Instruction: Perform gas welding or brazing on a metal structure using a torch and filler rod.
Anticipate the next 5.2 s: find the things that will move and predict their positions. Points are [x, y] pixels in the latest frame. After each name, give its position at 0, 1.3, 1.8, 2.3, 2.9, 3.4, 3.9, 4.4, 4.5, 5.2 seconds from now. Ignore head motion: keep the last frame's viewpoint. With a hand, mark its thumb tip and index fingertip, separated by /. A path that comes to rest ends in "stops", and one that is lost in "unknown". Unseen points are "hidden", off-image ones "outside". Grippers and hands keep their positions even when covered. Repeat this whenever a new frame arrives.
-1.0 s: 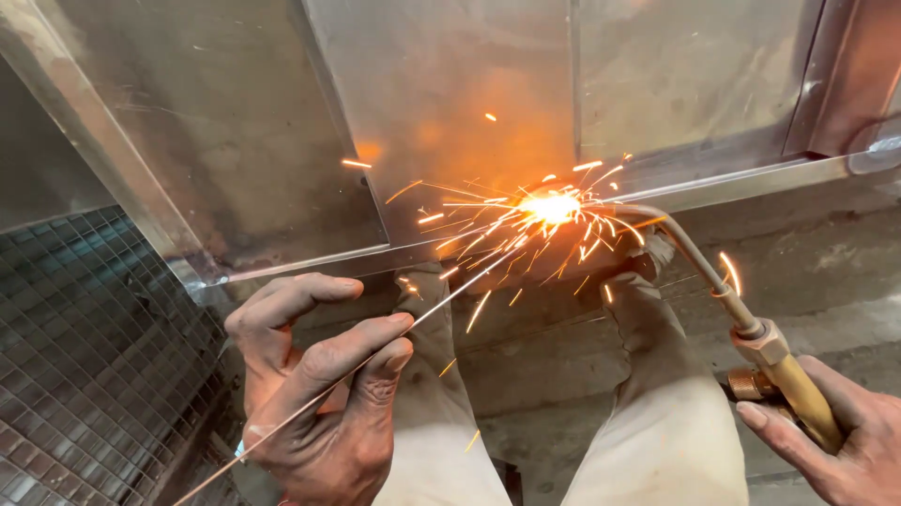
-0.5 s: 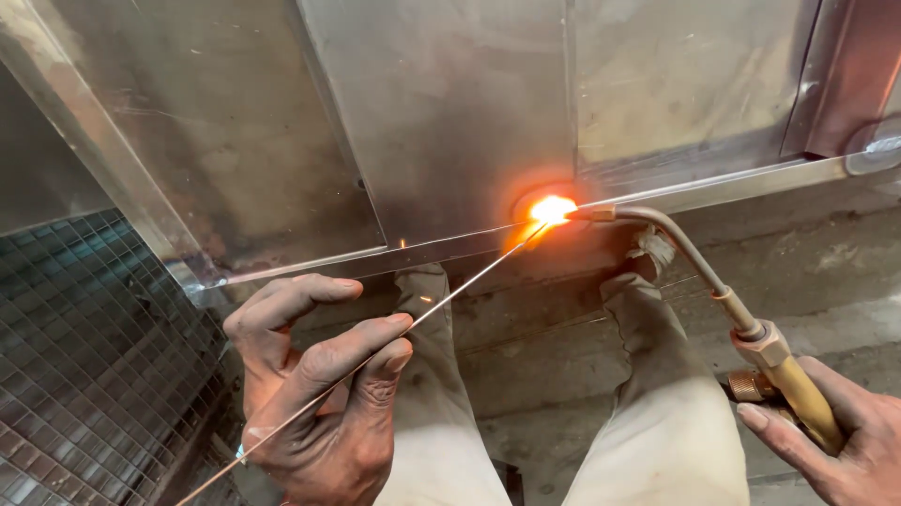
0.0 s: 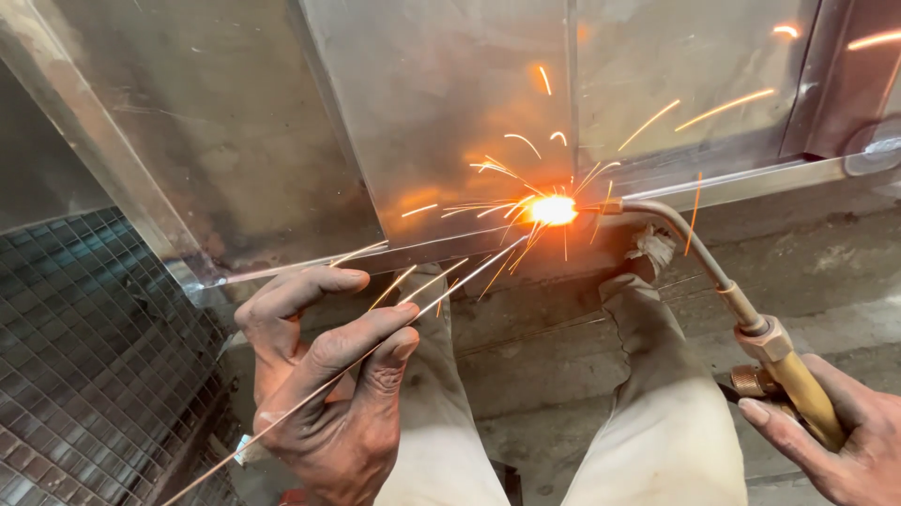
left hand: [424, 334]/[405, 310] [430, 336]/[412, 312] [438, 333]/[419, 307] [442, 335]/[421, 305] [444, 329]/[425, 303] [449, 325]/[428, 297] [451, 323]/[433, 294] stops

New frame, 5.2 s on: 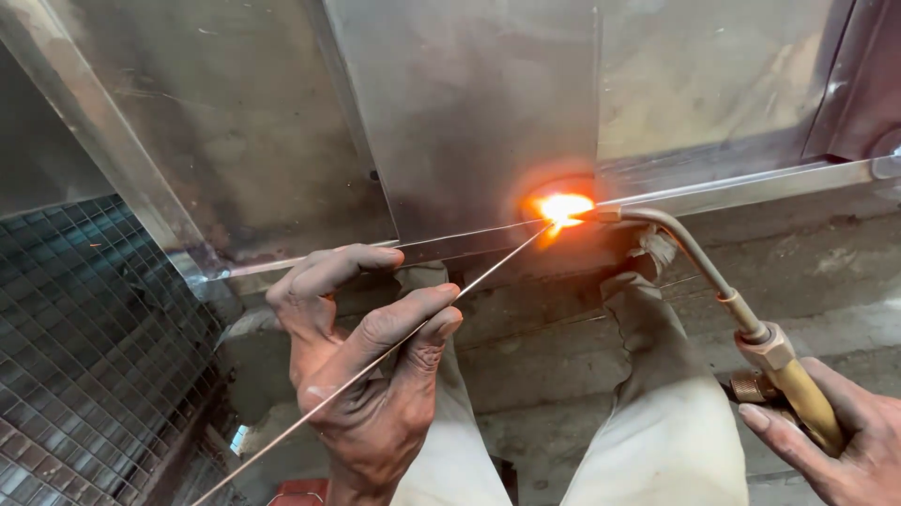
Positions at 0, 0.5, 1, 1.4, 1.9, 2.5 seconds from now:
brass gas welding torch: [743, 316] [752, 313] [749, 312] outside [684, 341] [695, 357]
thin metal filler rod: [373, 365] [369, 363] [368, 365] [195, 377] [226, 385] [322, 347]
left hand: [469, 319]/[451, 290] [465, 317]/[447, 289] [466, 310]/[449, 282] [195, 373]/[211, 350] [215, 404]/[198, 381] [368, 332]/[350, 313]
right hand: [739, 407]/[755, 369] [748, 407]/[762, 378] [743, 400]/[753, 356] [888, 399]/[869, 386] [716, 450]/[710, 405] [719, 437]/[728, 397]

